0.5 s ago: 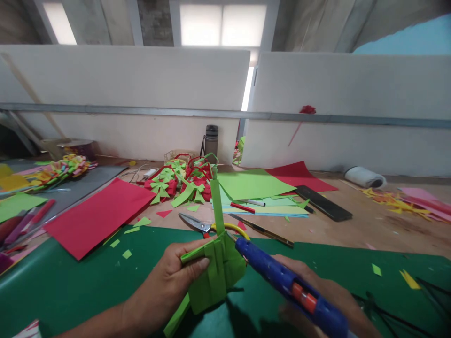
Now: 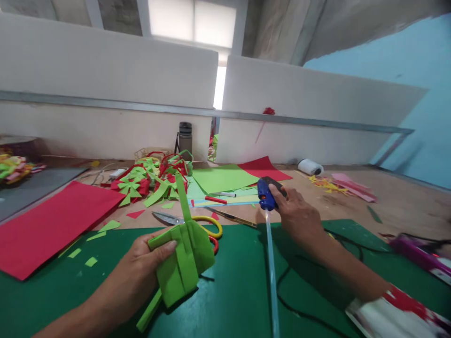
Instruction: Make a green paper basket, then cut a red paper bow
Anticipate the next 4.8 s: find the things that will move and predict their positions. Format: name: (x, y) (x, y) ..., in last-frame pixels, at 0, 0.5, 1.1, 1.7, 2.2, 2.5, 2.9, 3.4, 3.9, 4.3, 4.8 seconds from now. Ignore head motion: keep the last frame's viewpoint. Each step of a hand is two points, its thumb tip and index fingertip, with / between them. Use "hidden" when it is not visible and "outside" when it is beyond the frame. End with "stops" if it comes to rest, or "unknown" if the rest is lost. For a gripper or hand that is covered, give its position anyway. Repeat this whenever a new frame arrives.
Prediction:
green paper basket: (183, 260) (189, 274) (198, 316) (195, 316) (195, 315) (196, 306) (195, 282) (201, 292) (200, 281) (196, 276) (189, 261)
blue hot glue gun: (267, 194) (266, 222) (278, 234) stops
left hand: (184, 240)/(198, 234) (189, 250)/(201, 235) (201, 280)/(215, 265) (197, 271)/(214, 274) (194, 258)/(212, 277) (197, 267)/(212, 260) (194, 263)/(202, 255) (202, 275)/(202, 270) (197, 263)/(201, 258) (193, 243)/(194, 238) (189, 229)/(191, 221)
right hand: (286, 204)/(270, 188) (277, 223)/(260, 208) (209, 223)/(198, 227) (222, 242)/(205, 240) (221, 249)/(208, 247) (222, 240)/(206, 247) (215, 277)/(214, 260) (208, 275)/(202, 250) (225, 248)/(230, 249) (223, 245)/(225, 256) (209, 269)/(192, 236)

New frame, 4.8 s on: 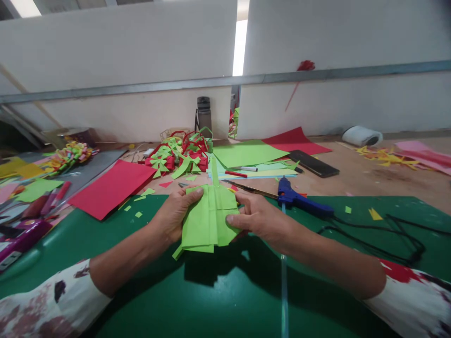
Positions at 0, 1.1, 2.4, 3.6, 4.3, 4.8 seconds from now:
green paper basket: (209, 218) (222, 243) (221, 259) (221, 268) (218, 252) (218, 250)
left hand: (209, 193)/(211, 188) (225, 213)/(221, 204) (221, 222)/(216, 215) (225, 234)/(226, 221) (222, 223)/(219, 212) (223, 223)/(223, 213)
right hand: (226, 224)/(211, 199) (233, 189)/(224, 176) (247, 216)/(233, 208) (244, 226)/(231, 219) (237, 208)/(238, 205) (235, 217)/(240, 228)

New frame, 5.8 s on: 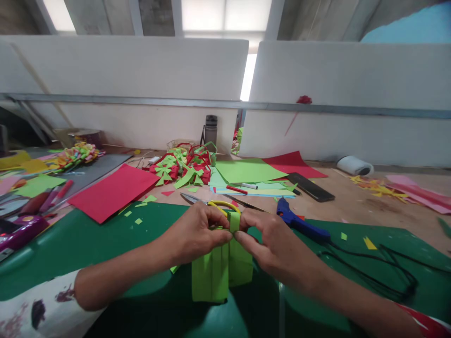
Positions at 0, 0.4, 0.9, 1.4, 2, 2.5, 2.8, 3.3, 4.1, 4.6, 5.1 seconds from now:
green paper basket: (220, 263) (220, 258) (218, 251) (224, 243) (225, 249) (224, 253) (222, 255) (224, 257) (224, 253) (224, 255) (225, 257)
left hand: (231, 237)/(234, 243) (230, 235)/(230, 240) (224, 223)/(221, 227) (231, 222)/(232, 226) (234, 229)/(229, 235) (230, 225)/(226, 234) (228, 227)/(224, 235) (229, 228)/(226, 232) (225, 229)/(228, 232) (226, 229)/(227, 235) (229, 227)/(233, 236)
right hand: (238, 233)/(238, 243) (235, 233)/(230, 228) (249, 197)/(256, 218) (232, 219)/(232, 220) (235, 225)/(242, 231) (235, 223)/(239, 231) (236, 225)/(239, 233) (234, 226)/(240, 233) (235, 225)/(231, 229) (236, 224)/(236, 233) (242, 225)/(238, 236)

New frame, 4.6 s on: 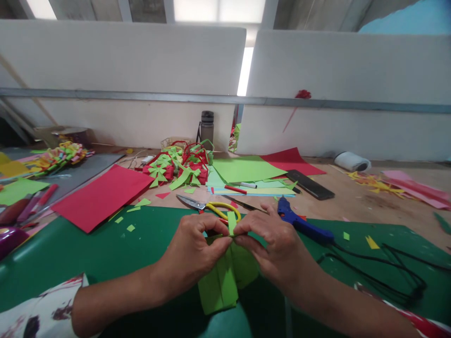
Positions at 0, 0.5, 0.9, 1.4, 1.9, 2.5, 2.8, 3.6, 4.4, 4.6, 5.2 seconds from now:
green paper basket: (225, 269) (227, 272) (226, 275) (227, 276) (227, 277) (224, 280) (226, 278) (228, 224) (228, 203) (225, 195) (235, 206)
left hand: (226, 238)/(227, 245) (229, 236)/(235, 247) (229, 236)/(233, 247) (228, 237)/(231, 248) (228, 235)/(229, 241) (224, 238)/(228, 247) (227, 235)/(227, 243) (209, 193)/(204, 202) (221, 207)/(225, 212) (219, 205)/(223, 206) (238, 223)/(244, 220)
right hand: (237, 232)/(238, 242) (244, 234)/(240, 247) (248, 237)/(238, 245) (239, 233)/(241, 246) (241, 215)/(251, 235) (240, 231)/(241, 247) (241, 228)/(241, 240) (255, 188)/(249, 194) (244, 204)/(247, 185) (242, 208)/(245, 187) (247, 214)/(240, 213)

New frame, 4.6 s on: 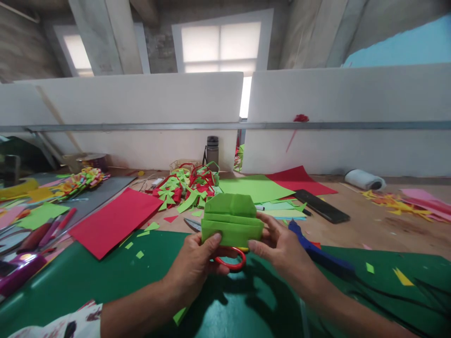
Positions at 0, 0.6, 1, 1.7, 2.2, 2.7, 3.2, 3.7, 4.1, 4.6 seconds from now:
green paper basket: (231, 222) (241, 234) (244, 240) (237, 239) (245, 256) (234, 259) (237, 256) (238, 257) (236, 257) (240, 255)
left hand: (226, 233)/(230, 233) (245, 253)/(251, 250) (250, 268)/(252, 242) (225, 242)/(256, 246) (215, 231)/(264, 258) (214, 241)/(255, 260) (233, 255)/(247, 265) (235, 248)/(241, 250) (235, 250)/(237, 246) (232, 247)/(235, 252)
right hand: (248, 237)/(250, 213) (254, 243)/(247, 242) (257, 255)/(247, 258) (248, 263)/(241, 273) (248, 267)/(251, 285) (245, 297)/(235, 311) (247, 285)/(240, 302) (246, 286)/(240, 302) (242, 287)/(236, 299) (240, 291)/(223, 275)

